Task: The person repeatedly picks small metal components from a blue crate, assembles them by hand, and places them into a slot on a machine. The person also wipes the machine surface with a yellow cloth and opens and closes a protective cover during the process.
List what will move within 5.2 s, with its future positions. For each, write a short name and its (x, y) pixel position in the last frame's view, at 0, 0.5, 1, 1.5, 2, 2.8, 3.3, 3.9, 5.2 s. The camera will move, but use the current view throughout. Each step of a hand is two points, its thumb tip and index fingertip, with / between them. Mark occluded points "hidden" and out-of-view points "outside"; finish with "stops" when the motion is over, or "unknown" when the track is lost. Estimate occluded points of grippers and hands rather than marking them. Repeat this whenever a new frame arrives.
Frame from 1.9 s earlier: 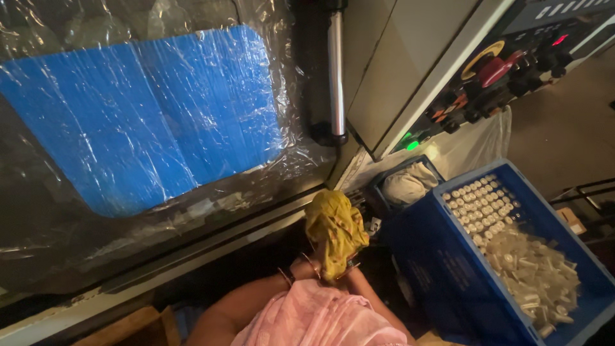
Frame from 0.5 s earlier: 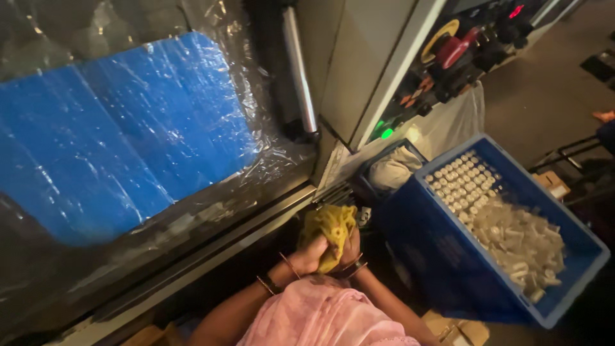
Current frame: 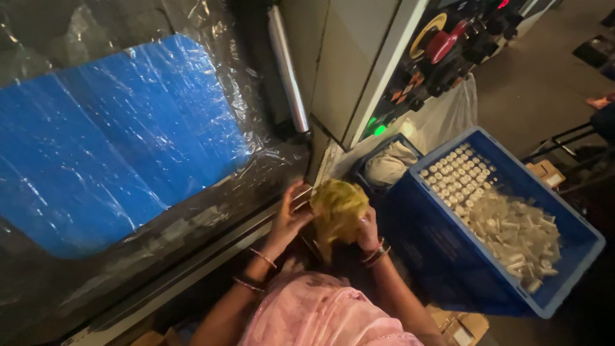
yellow cloth: (337, 211) (308, 201) (277, 193) (330, 227) (324, 229) (312, 229) (328, 224) (324, 237) (302, 207)
left hand: (316, 219)/(312, 199) (305, 204)/(301, 192) (280, 188)/(281, 180) (348, 239)/(338, 205) (317, 214)/(325, 209) (303, 206)/(323, 206) (324, 231)/(340, 229) (309, 210)/(327, 212) (293, 202)/(299, 193)
right hand: (348, 216)/(351, 202) (312, 225)/(310, 193) (315, 246)/(298, 223) (334, 212)/(313, 210) (309, 222)/(301, 213) (315, 225)/(316, 204) (355, 200)/(338, 197) (325, 215)/(323, 210) (290, 247)/(290, 206)

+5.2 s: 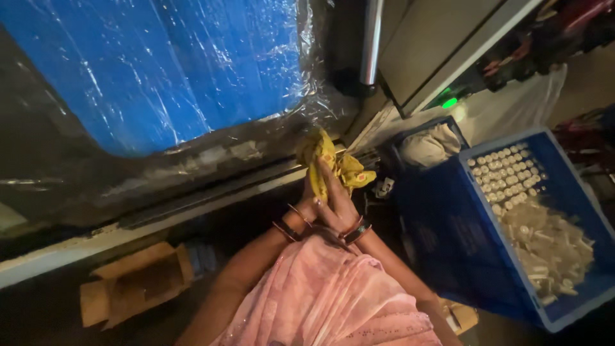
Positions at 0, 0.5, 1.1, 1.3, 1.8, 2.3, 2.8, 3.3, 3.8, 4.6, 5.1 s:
yellow cloth: (332, 165) (309, 156) (352, 185) (354, 186) (342, 196) (361, 203) (339, 174) (370, 180) (360, 182) (329, 179) (335, 196)
left hand: (323, 158)/(330, 151) (311, 146)/(327, 140) (352, 194)/(343, 168) unknown
right hand: (316, 201)/(323, 161) (366, 185)/(347, 164) (343, 187)/(334, 172) (337, 187)/(334, 170) (336, 198)/(340, 177) (340, 210)/(347, 179) (330, 189)/(332, 171) (374, 178)/(364, 168) (354, 168)/(343, 153) (352, 183)/(356, 173) (341, 185)/(345, 172)

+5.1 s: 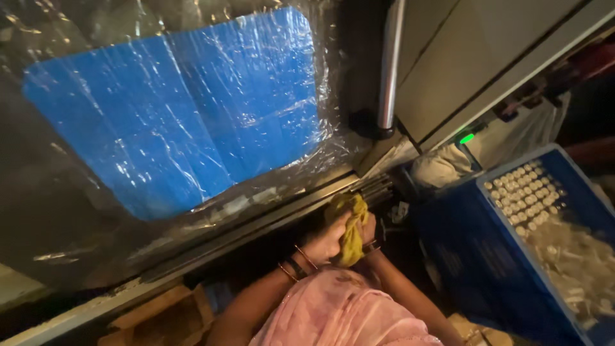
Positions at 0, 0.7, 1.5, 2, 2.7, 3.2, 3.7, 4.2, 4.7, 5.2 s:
yellow cloth: (350, 225) (389, 242) (330, 252) (381, 237) (431, 220) stops
sliding machine door with blue window: (187, 111) (187, 111) (187, 111) (187, 111) (187, 111) (192, 108) (186, 104) (196, 89) (205, 82) (201, 90)
left hand: (346, 222)/(357, 214) (371, 242)/(378, 240) (331, 224)/(340, 225) (376, 225)/(384, 233) (311, 116)/(308, 99) (293, 97)/(293, 60) (354, 101)/(341, 72) (359, 81)/(362, 85) (364, 75)/(367, 83) (369, 80)/(368, 91)
right hand: (353, 211)/(356, 197) (402, 240)/(404, 211) (349, 265)/(342, 241) (386, 229)/(395, 216) (387, 129)/(404, 102) (364, 76)/(387, 35) (356, 75)/(384, 44) (359, 70)/(378, 47) (359, 64)/(384, 32) (363, 66)/(385, 38)

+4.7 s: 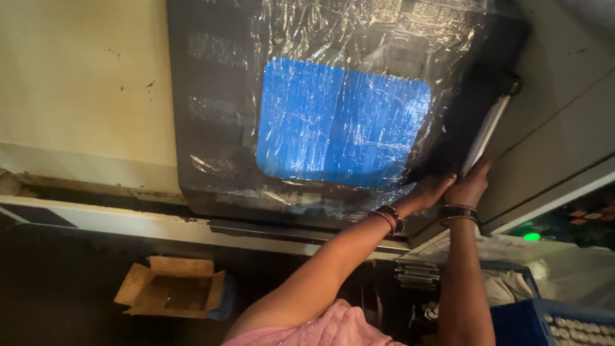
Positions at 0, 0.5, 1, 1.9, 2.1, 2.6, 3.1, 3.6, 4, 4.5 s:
sliding machine door with blue window: (338, 123) (333, 127) (329, 125) (214, 116) (187, 121) (177, 101) (177, 118) stops
machined metal rod: hidden hidden hidden (347, 129) (347, 129) (347, 129) (330, 121) (342, 138) (428, 247) (438, 308)
left hand: (460, 170)/(460, 181) (463, 176)/(458, 188) (471, 179)/(469, 186) (308, 145)/(330, 152) (304, 118)/(279, 107) (308, 134)/(298, 123) (326, 109)/(323, 109) (345, 125)/(343, 119) (433, 247)/(436, 243) (449, 308)/(455, 307)
right hand: (459, 162)/(491, 147) (463, 163)/(491, 149) (466, 161)/(500, 144) (545, 279)/(541, 272) (579, 273)/(579, 270) (577, 251)/(563, 253) (565, 254)/(560, 254) (472, 283)/(466, 284) (453, 295)/(450, 295) (475, 309)/(477, 299)

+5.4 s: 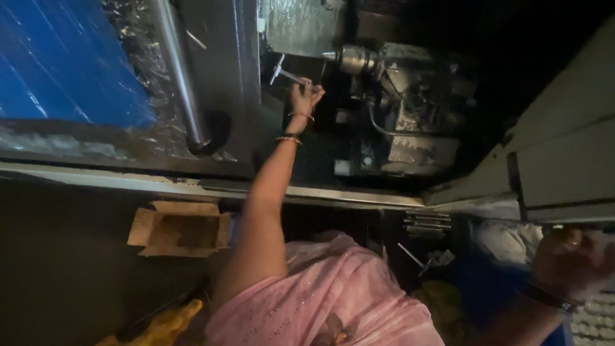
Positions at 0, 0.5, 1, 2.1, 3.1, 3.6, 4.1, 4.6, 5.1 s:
sliding machine door with blue window: (48, 62) (48, 62) (48, 62) (48, 62) (213, 89) (276, 92) (402, 99) (474, 122) (474, 122)
machined metal rod: (411, 256) (411, 256) (411, 256) (411, 256) (411, 256) (411, 256) (415, 249) (427, 250) (447, 251)
metal rod with crosswise clamp: (291, 76) (289, 55) (289, 54) (298, 51) (305, 54) (305, 54) hidden hidden hidden
left hand: (312, 66)/(312, 65) (303, 39)/(301, 38) (307, 29)/(300, 35) (320, 26)/(319, 23) (219, 101)/(204, 93) unknown
right hand: (606, 247)/(586, 236) (614, 253)/(584, 234) (584, 244)/(576, 246) (611, 261)/(591, 250) (573, 241)/(567, 243) (433, 253)/(436, 246) (435, 251)/(432, 251) (441, 257)/(442, 253) (486, 265)/(491, 260)

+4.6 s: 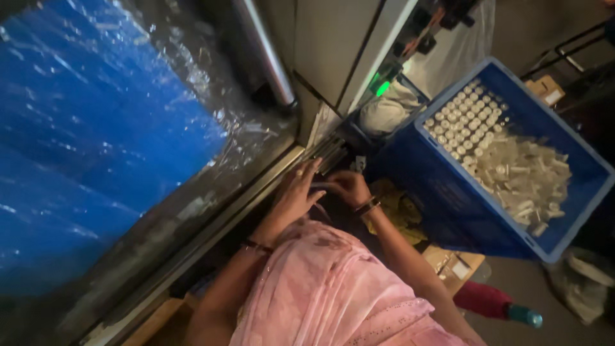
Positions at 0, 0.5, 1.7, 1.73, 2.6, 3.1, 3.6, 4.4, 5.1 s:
machined metal rod: (324, 185) (337, 171) hidden hidden hidden hidden hidden hidden hidden
metal rod: hidden hidden hidden hidden (320, 171) (321, 197) (348, 211) stops
left hand: (322, 190)/(316, 163) (274, 205)/(272, 210) (241, 254)/(235, 245) (241, 253)/(235, 243) (283, 213)/(275, 210) (325, 201)/(303, 197) (269, 186)/(277, 200) (270, 195)/(280, 205) (275, 191)/(284, 201)
right hand: (331, 184)/(330, 180) (357, 164)/(357, 156) (341, 185)/(344, 176) (337, 182)/(339, 171) (310, 179)/(311, 172) (330, 197)/(326, 190) (350, 199)/(349, 195) (341, 181)/(343, 182) (338, 191)/(342, 190)

